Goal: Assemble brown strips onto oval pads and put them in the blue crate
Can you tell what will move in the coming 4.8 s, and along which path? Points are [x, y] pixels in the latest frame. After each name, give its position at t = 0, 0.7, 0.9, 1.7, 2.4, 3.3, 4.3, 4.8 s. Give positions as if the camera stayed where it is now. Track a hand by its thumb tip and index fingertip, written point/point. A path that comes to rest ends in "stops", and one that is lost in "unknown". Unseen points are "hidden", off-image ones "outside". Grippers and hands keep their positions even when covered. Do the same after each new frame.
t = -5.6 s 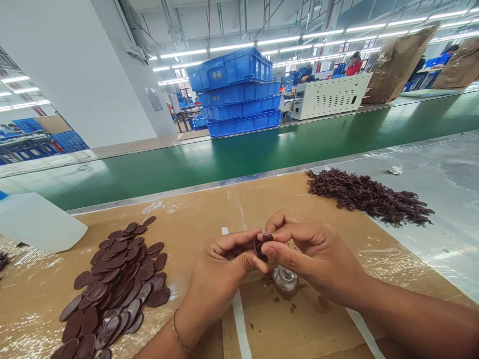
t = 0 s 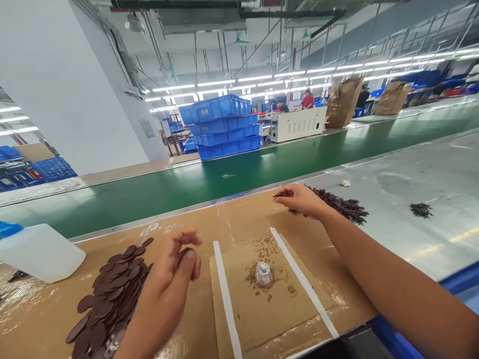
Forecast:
brown oval pad: [184, 257] [213, 228] [218, 230] [210, 232] [215, 230] [219, 229] [246, 244] [246, 245]
small brown strip: [275, 198] [266, 211] [265, 219] [265, 262] [265, 264] [267, 265] [251, 237] [252, 240]
left hand: [200, 240]/[193, 227] [219, 225]/[212, 223] [221, 227]/[218, 226] [220, 230]/[213, 225] [224, 233]/[218, 221] [227, 234]/[221, 222] [252, 253]/[246, 234] [251, 253]/[245, 236]
right hand: [275, 198]/[276, 196] [265, 218]/[261, 214] [266, 224]/[258, 220] [267, 265]/[266, 263] [266, 269]/[267, 267] [271, 269]/[271, 270] [253, 242]/[252, 238] [253, 246]/[255, 244]

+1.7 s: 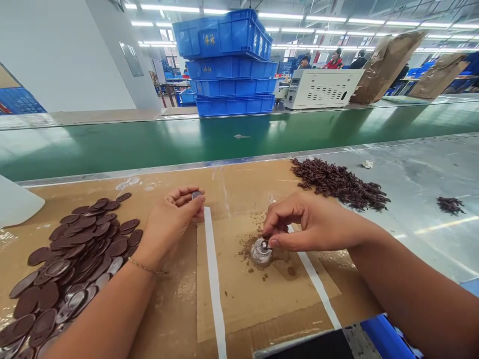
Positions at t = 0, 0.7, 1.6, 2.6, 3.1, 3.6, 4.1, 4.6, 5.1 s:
brown oval pad: [197, 196] [204, 194] [209, 194] [246, 218] [246, 219] [244, 219] stops
small brown strip: [266, 241] [265, 244] [267, 244] [258, 209] [256, 214] [251, 213] [249, 211] stops
left hand: [210, 195]/[202, 189] [216, 199]/[209, 185] [219, 202]/[212, 186] [253, 230]/[248, 205] [253, 230]/[247, 207] [252, 228]/[244, 208] [246, 222]/[241, 210] stops
right hand: [269, 246]/[266, 243] [267, 251]/[266, 247] [273, 251]/[271, 250] [259, 217]/[259, 211] [258, 223]/[260, 220] [251, 223]/[262, 223] [250, 225]/[256, 224] [250, 224]/[260, 223] [249, 220]/[257, 225]

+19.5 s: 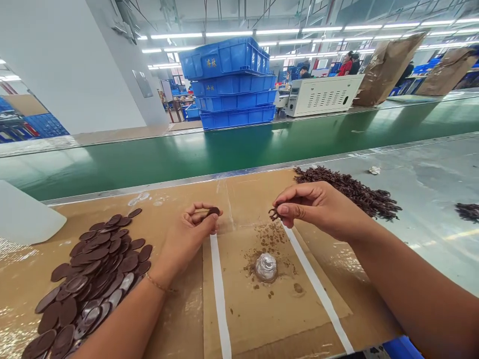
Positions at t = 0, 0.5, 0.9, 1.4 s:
brown oval pad: [213, 211] [205, 216] [206, 212] [203, 212]
small brown strip: [275, 213] [265, 256] [263, 261] [267, 257]
right hand: [276, 211]/[274, 211] [264, 258]/[265, 256] [264, 265]/[268, 269] [270, 260]/[271, 263]

